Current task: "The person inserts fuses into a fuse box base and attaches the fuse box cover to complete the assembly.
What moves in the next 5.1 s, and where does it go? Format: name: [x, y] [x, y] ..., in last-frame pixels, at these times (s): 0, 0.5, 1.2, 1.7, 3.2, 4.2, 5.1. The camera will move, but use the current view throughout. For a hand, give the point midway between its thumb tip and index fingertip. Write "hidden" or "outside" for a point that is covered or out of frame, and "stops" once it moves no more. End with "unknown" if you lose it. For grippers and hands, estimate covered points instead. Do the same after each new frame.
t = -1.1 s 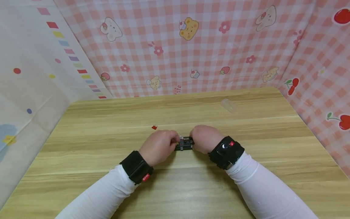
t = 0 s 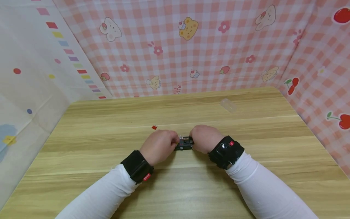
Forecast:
left hand: [176, 142] [177, 143] [177, 144] [177, 146] [154, 125] stops

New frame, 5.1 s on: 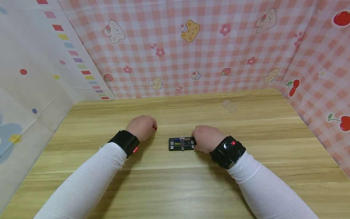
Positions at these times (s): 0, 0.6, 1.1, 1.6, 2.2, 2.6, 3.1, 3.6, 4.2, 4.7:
red blade fuse: [156, 129] [155, 127] [156, 126] [159, 128] [171, 133] [176, 137] [178, 139] stops
left hand: [155, 128] [154, 126] [155, 126] [158, 127] [169, 133] [175, 137] [178, 139] stops

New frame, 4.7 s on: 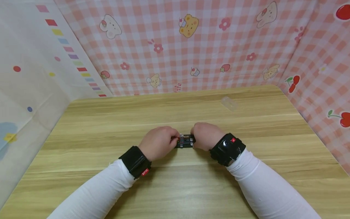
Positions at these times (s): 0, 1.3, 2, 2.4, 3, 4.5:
black fuse box base: [184, 141] [184, 142] [187, 142] [189, 142] stops
left hand: [177, 139] [178, 138] [183, 138] [184, 139] stops

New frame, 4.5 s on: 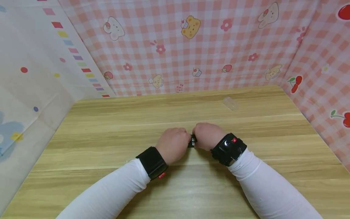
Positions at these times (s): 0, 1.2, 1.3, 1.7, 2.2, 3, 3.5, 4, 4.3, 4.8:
clear plastic fuse box cover: [231, 103] [231, 103] [231, 103] [231, 103] [231, 103] [231, 103] [227, 103] [227, 104] [217, 107] [204, 118]
black fuse box base: [192, 141] [190, 141] [187, 141] [183, 141] stops
left hand: [184, 141] [185, 140] [182, 139] [174, 143] stops
right hand: [195, 142] [196, 142] [196, 142] [195, 143] [193, 140] [228, 102] [227, 106] [227, 106] [219, 106] [204, 116]

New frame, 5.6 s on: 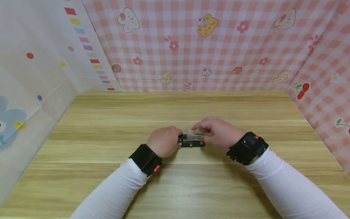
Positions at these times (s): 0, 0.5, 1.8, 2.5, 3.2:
clear plastic fuse box cover: [195, 135] [191, 137] [189, 140] stops
right hand: [195, 133] [192, 135] [189, 138] stops

